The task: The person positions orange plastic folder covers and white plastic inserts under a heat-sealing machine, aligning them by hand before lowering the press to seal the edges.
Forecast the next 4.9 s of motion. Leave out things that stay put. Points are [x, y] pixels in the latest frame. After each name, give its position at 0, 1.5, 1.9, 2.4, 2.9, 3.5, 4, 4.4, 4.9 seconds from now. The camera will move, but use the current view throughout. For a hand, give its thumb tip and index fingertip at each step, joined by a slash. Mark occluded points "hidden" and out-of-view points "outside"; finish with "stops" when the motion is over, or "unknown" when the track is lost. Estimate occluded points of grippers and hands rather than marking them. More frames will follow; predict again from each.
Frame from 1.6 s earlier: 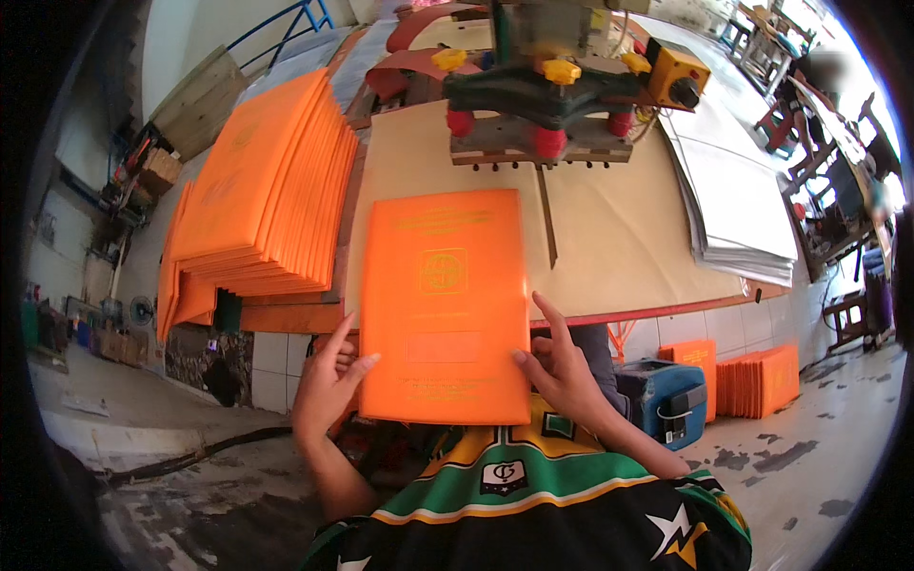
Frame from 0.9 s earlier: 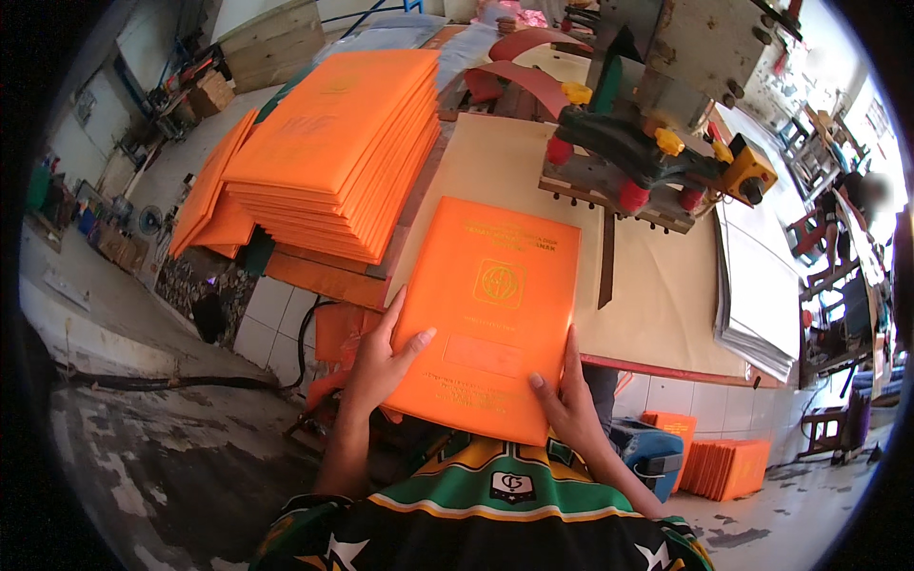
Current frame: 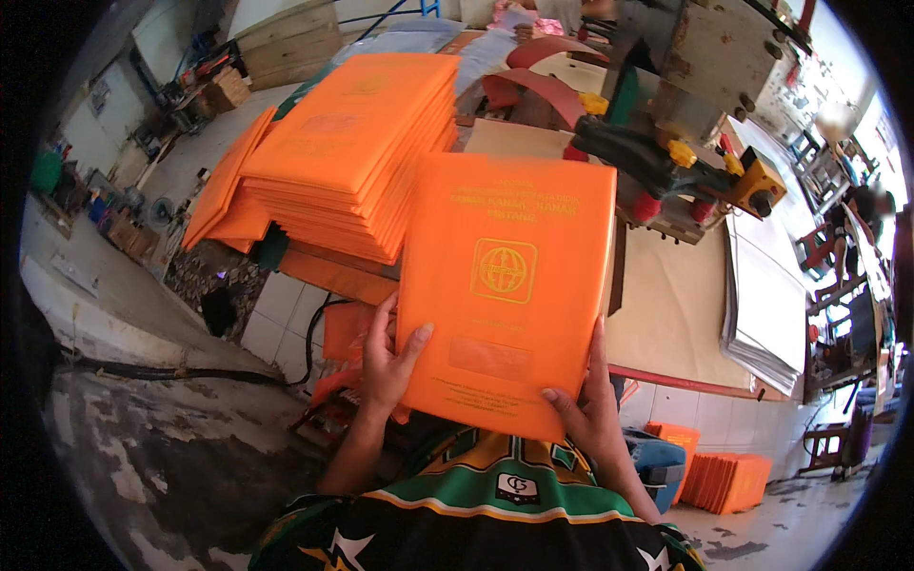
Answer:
orange plastic folder cover: [503, 293] [539, 241] [532, 242] [551, 245] [545, 257] [501, 270] [510, 277] [519, 283] [520, 278]
left hand: [424, 326]/[401, 288] [384, 213]/[390, 179] [372, 220]/[385, 209] [416, 214]/[429, 196] [401, 231]/[414, 213] [333, 253]/[332, 194] [330, 273]/[328, 209] [337, 292]/[350, 223] [332, 293]/[337, 215]
right hand: [545, 388]/[599, 318] [654, 244]/[637, 213] [637, 243]/[627, 218] [670, 253]/[646, 219] [666, 261]/[643, 229] [609, 287]/[613, 256] [622, 302]/[622, 251] [632, 329]/[619, 269] [629, 321]/[624, 259]

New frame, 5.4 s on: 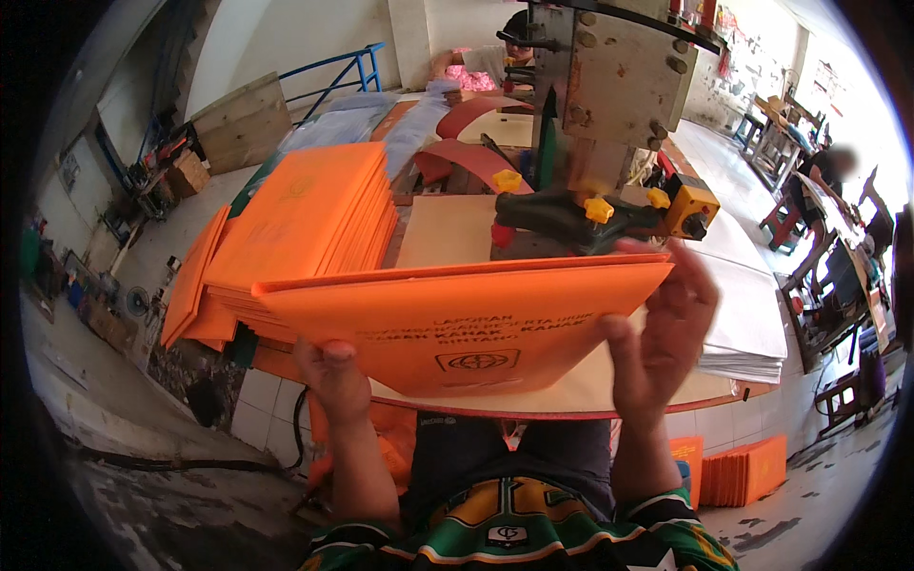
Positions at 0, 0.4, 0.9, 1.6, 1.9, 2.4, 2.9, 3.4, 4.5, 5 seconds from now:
orange plastic folder cover: [474, 340] [476, 330] [468, 330] [468, 331] [470, 332] [489, 312] [476, 310] [219, 201] [301, 195] [299, 196]
left hand: [320, 352]/[326, 308] [345, 336]/[362, 303] [355, 334]/[364, 288] [355, 334]/[364, 286] [354, 337]/[367, 290] [408, 362]/[403, 334] [391, 390]/[396, 371] [153, 257]/[172, 238] [241, 243]/[261, 229] [212, 256]/[221, 239]
right hand: [606, 315]/[675, 241] [552, 262]/[557, 211] [476, 289]/[445, 248] [474, 246]/[455, 214] [479, 243]/[480, 202] [596, 283]/[616, 188] [554, 371]/[560, 333] [557, 411]/[560, 364] [629, 355]/[620, 356] [629, 354]/[620, 360]

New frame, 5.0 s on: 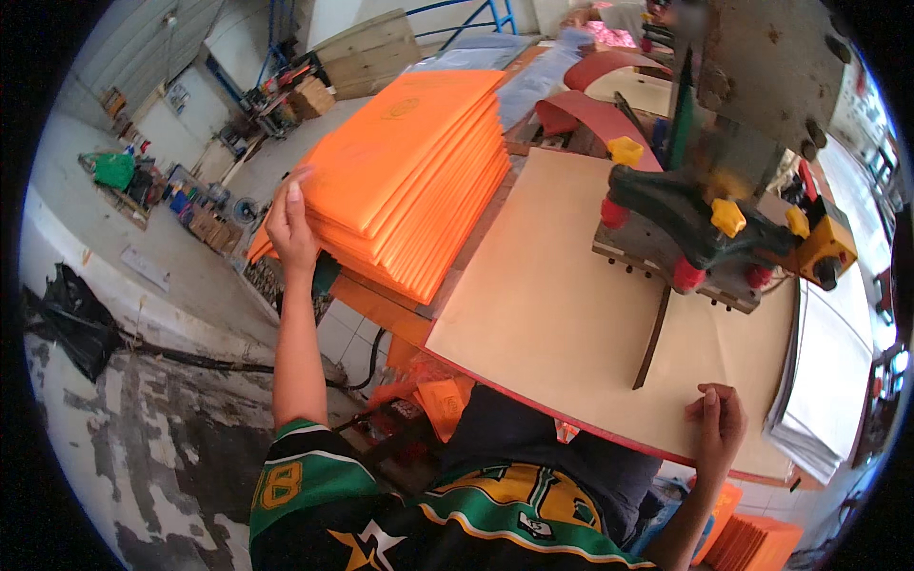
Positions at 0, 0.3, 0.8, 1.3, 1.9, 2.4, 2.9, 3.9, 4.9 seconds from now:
orange plastic folder cover: [263, 240] [263, 240] [274, 209] [273, 204] [264, 186] [197, 153] [122, 244] [549, 260] [580, 352]
left hand: [297, 188]/[310, 171] [254, 230]/[254, 228] [289, 224]/[272, 215] [291, 233]/[280, 213] [244, 217]/[236, 211] [165, 228]/[168, 222] [209, 262]/[218, 225] [481, 450]/[461, 428] [412, 343]/[425, 336]
right hand: [712, 391]/[702, 392] [708, 390]/[698, 392] [713, 388]/[702, 392] [712, 389]/[702, 391] [710, 384]/[701, 388] [712, 382]/[704, 384] [737, 393]/[725, 387] [472, 466]/[564, 287] [715, 476]/[729, 399]

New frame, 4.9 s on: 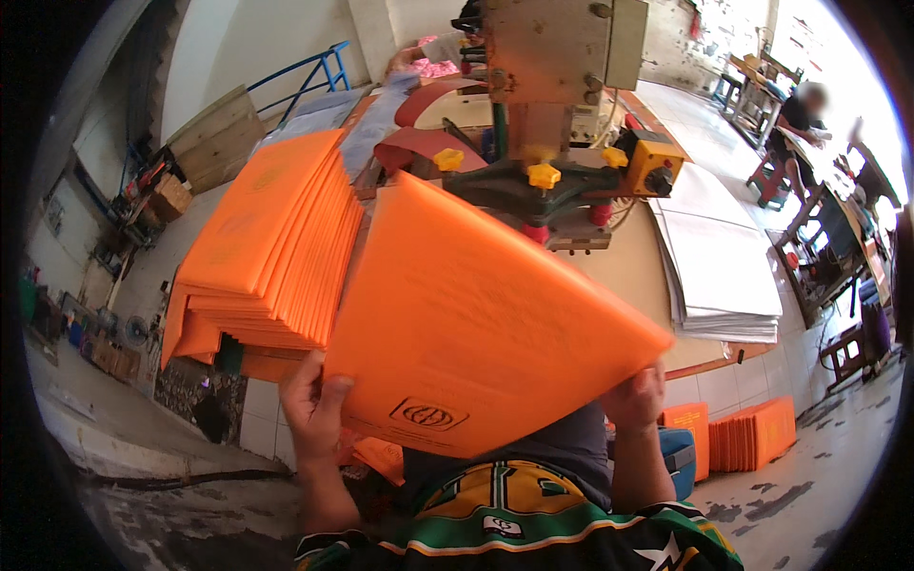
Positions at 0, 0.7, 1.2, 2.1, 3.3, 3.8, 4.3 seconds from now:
orange plastic folder cover: [471, 331] [507, 454] [509, 463] [504, 471] [483, 466] [469, 463] [476, 458]
left hand: [327, 367]/[337, 364] [477, 464]/[473, 446] [473, 485]/[461, 469] [451, 488]/[448, 481] [462, 500]/[458, 488] [454, 497]/[451, 485] [440, 500]/[459, 480]
right hand: [641, 372]/[620, 314] [603, 455]/[567, 440] [588, 483]/[548, 451] [547, 485]/[508, 465] [548, 494]/[499, 486] [538, 483]/[494, 471] [527, 429]/[500, 406]

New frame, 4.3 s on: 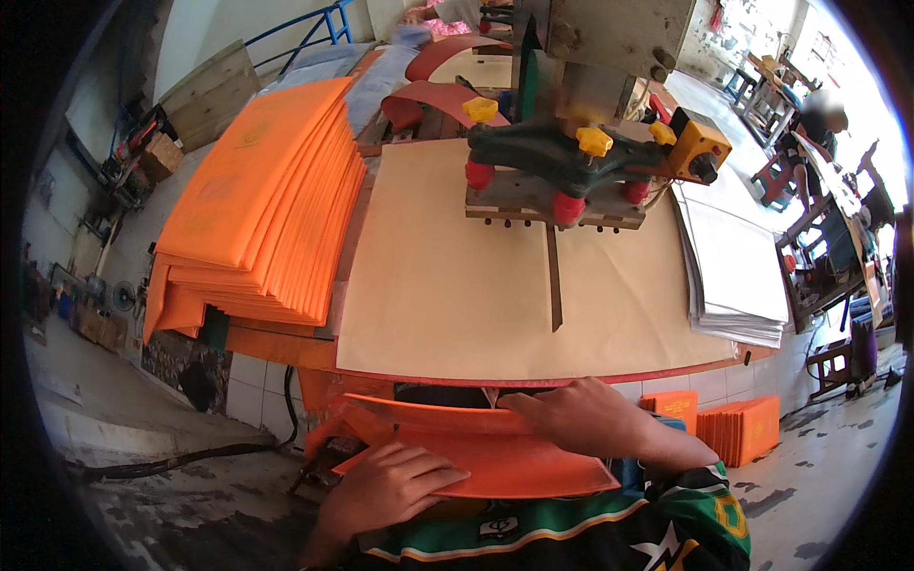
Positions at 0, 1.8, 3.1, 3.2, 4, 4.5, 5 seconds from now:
orange plastic folder cover: [483, 450] [760, 332] [686, 354] [680, 346] [568, 328] [548, 321] [541, 264]
left hand: [444, 493]/[464, 472] [610, 411]/[651, 405] [570, 427]/[581, 424] [564, 420]/[575, 415] [405, 377]/[403, 349] [369, 343]/[363, 320] [386, 272]/[375, 259]
right hand: [538, 419]/[510, 394] [875, 348]/[878, 326] [802, 337]/[793, 327] [796, 332]/[786, 322] [715, 330]/[707, 313] [682, 333]/[680, 319] [658, 278]/[662, 259]

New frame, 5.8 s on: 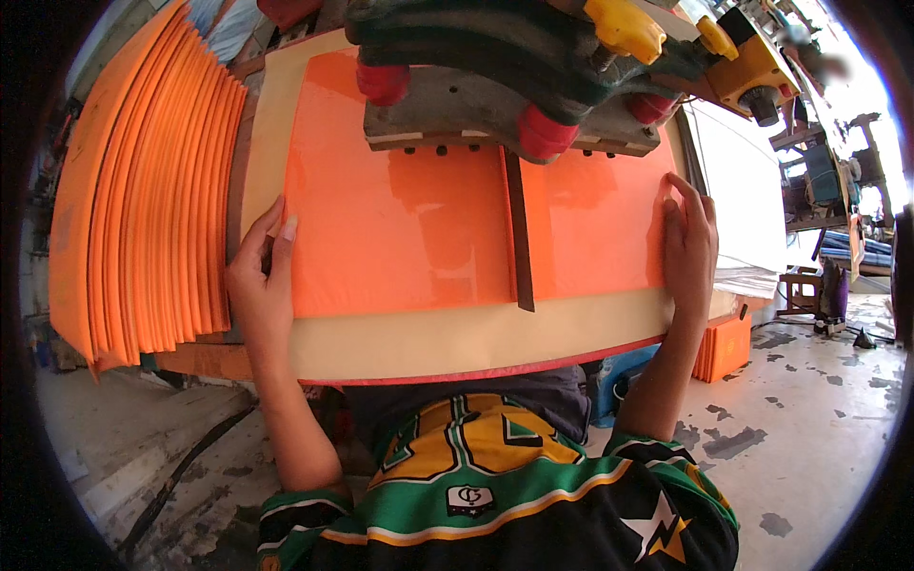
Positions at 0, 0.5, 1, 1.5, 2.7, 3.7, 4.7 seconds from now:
orange plastic folder cover: [511, 193] [506, 198] [504, 199] [499, 199] [505, 187] [498, 194] [494, 175]
left hand: [290, 223]/[280, 205] [283, 228]/[277, 208] [280, 227]/[275, 205] [275, 224]/[269, 203] [328, 311]/[295, 261] [355, 347]/[321, 286] [356, 363]/[329, 309]
right hand: [673, 203]/[675, 179] [673, 206]/[674, 183] [676, 204]/[674, 181] [674, 205]/[671, 182] [635, 268]/[653, 223] [639, 301]/[665, 237] [662, 333]/[691, 273]

